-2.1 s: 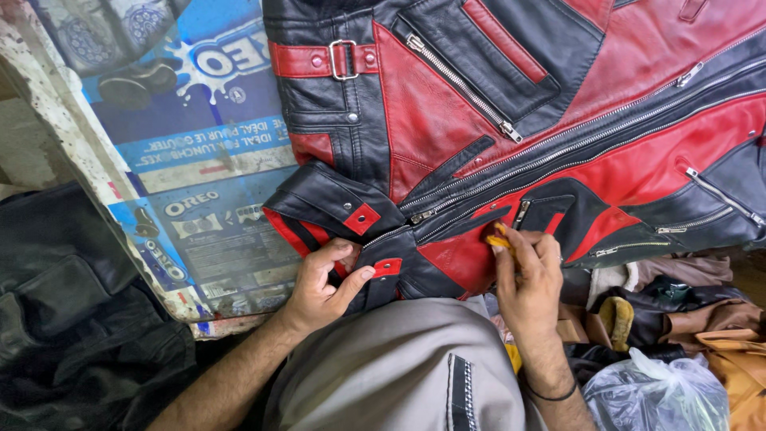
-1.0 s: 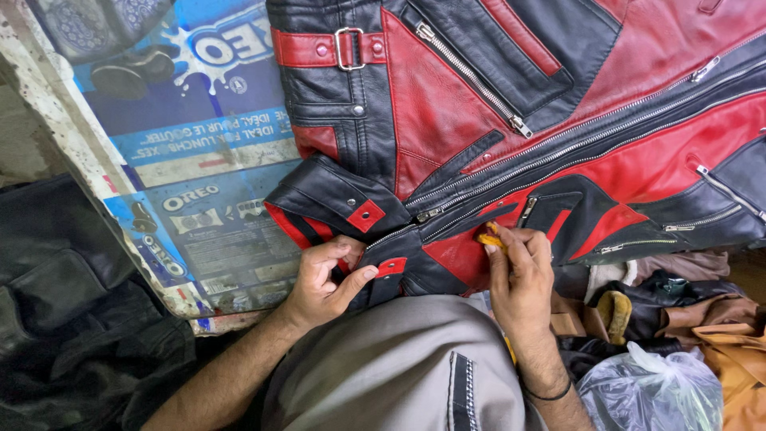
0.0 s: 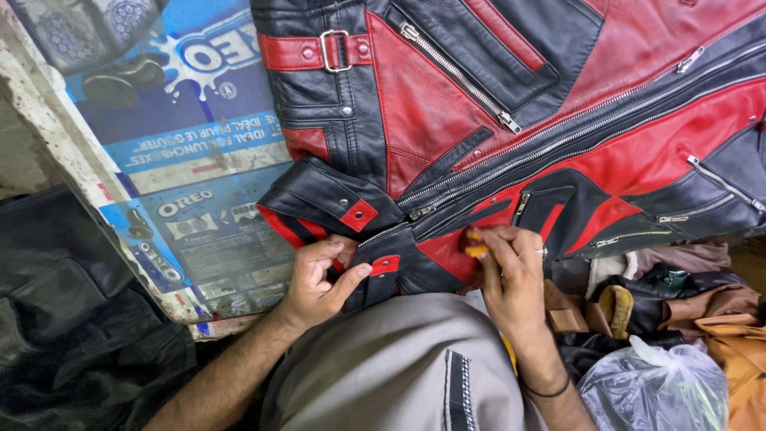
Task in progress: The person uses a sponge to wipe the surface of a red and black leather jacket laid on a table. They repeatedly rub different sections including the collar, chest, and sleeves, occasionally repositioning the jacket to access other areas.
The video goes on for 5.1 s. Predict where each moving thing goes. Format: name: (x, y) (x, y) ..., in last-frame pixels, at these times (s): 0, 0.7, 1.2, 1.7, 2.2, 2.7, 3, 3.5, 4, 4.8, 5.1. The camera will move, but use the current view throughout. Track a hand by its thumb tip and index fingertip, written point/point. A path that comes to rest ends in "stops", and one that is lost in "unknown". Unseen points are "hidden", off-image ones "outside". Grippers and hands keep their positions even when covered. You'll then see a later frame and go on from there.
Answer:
yellow sponge with dark red stain: (475, 245) (494, 244) (507, 231) (506, 226) (497, 226) (497, 230) (495, 230) (494, 230) (510, 217) (532, 243) (627, 255)
left hand: (362, 271)/(336, 247) (368, 264)/(352, 230) (360, 267)/(339, 237) (363, 267)/(340, 236) (364, 266)/(340, 235) (363, 267)/(341, 235) (365, 265)/(342, 234) (362, 265)/(338, 232) (362, 264)/(339, 231) (362, 263)/(341, 227) (408, 277)/(398, 264)
right hand: (484, 253)/(483, 232) (487, 243)/(504, 231) (498, 228)/(516, 222) (498, 223)/(513, 219) (494, 227)/(507, 220) (486, 231)/(500, 221) (486, 232)/(498, 224) (490, 231)/(503, 220) (506, 223)/(521, 215) (520, 248)/(539, 238) (633, 271)/(632, 246)

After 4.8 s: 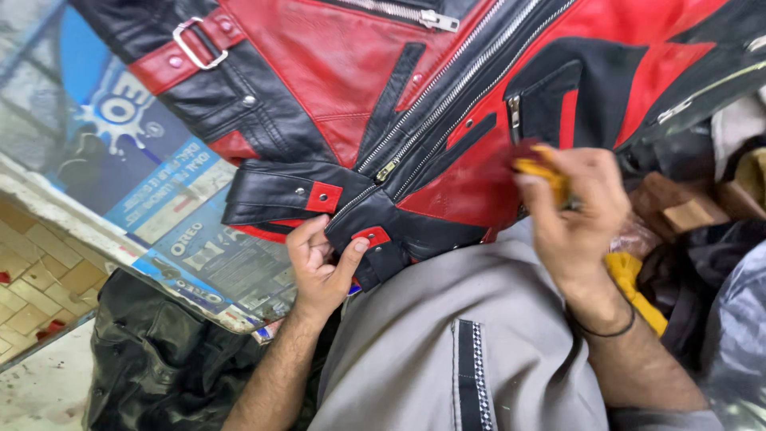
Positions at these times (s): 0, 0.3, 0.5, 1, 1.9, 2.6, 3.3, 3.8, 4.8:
yellow sponge with dark red stain: (537, 168) (687, 137) (735, 80) outside outside outside outside outside outside
left hand: (361, 245)/(321, 217) (370, 251)/(327, 244) (461, 243)/(468, 226) (485, 140)/(520, 68) (505, 123)/(535, 50) (491, 174)/(517, 118) (527, 153)/(555, 90) (513, 162)/(526, 111) (496, 194)/(539, 131)
right hand: (526, 178)/(543, 159) (699, 159)/(698, 121) (762, 98)/(765, 41) outside outside outside outside unknown

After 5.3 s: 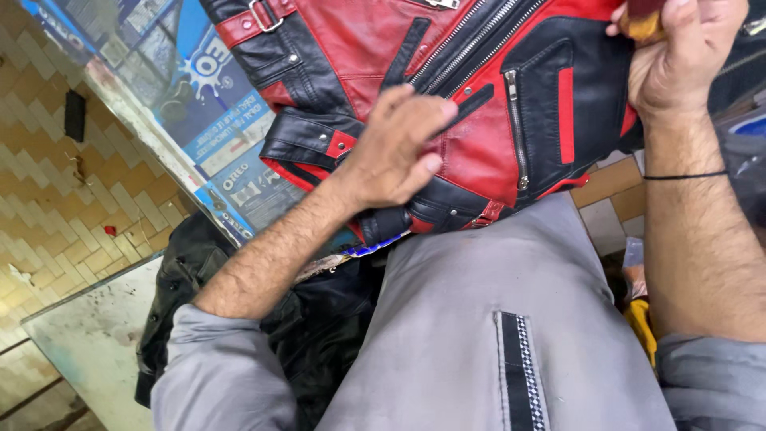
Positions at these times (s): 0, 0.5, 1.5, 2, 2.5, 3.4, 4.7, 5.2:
yellow sponge with dark red stain: (644, 17) (644, 4) (525, 146) (455, 140) (430, 112) (474, 144) (478, 129) (481, 80)
left hand: (437, 158)/(446, 106) (444, 183)/(470, 142) (469, 213)/(441, 193) (444, 175)/(429, 171) (436, 181)/(436, 168) (435, 185)/(434, 164) (437, 182)/(435, 165) (419, 202)/(382, 214)
right hand: (681, 2)/outside outside (535, 154)/(520, 122) (474, 121)/(450, 126) (460, 105)/(437, 117) (490, 124)/(479, 127) (487, 119)/(471, 111) (490, 89)/(469, 64)

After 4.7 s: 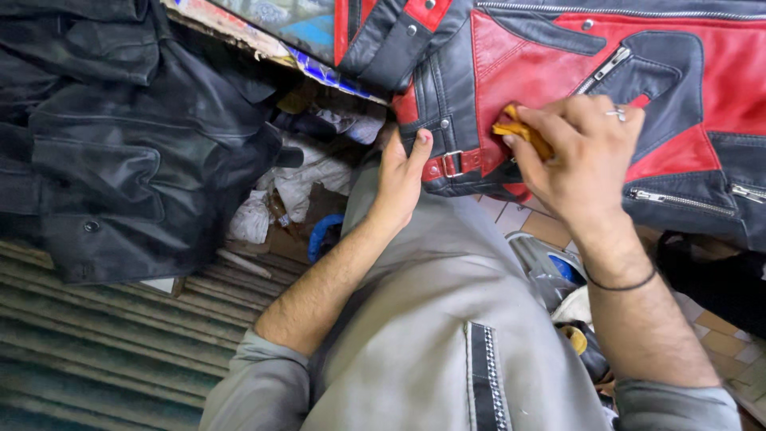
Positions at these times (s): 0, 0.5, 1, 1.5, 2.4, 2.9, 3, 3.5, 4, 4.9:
yellow sponge with dark red stain: (519, 129) (570, 95) (545, 127) (529, 114) (503, 121) (595, 179) (610, 187) (662, 180) (685, 146) (676, 157)
left hand: (428, 130)/(431, 110) (406, 133)/(363, 107) (414, 29)/(383, 29) (395, 39)/(359, 44) (392, 45)/(350, 42) (400, 9)/outside (422, 23)/outside (527, 97)/(547, 73) (553, 99)/(574, 76) (568, 71)/(578, 83)
right hand: (532, 129)/(535, 110) (562, 109)/(585, 72) (535, 125)/(559, 117) (516, 104)/(532, 102) (492, 122)/(517, 110) (589, 182)/(609, 172) (608, 194)/(629, 181) (668, 198)/(682, 170) (703, 163)/(697, 133) (690, 180)/(681, 142)

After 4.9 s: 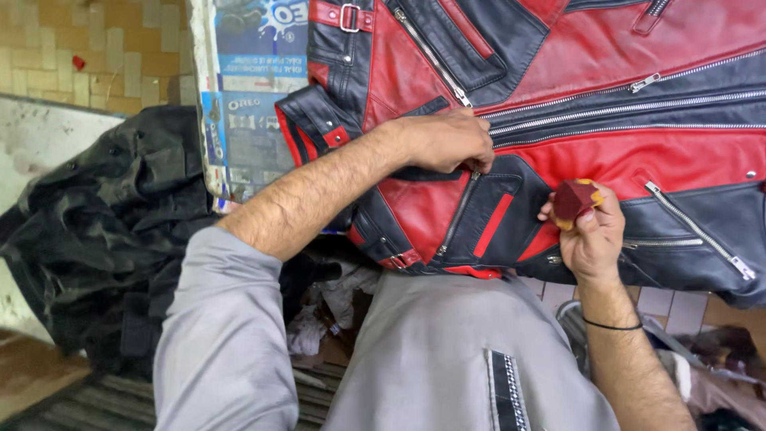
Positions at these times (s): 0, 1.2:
yellow sponge with dark red stain: (574, 201) (464, 208)
left hand: (467, 169)/(478, 173) (482, 196)/(484, 193)
right hand: (588, 216)/(578, 189) (474, 220)/(463, 198)

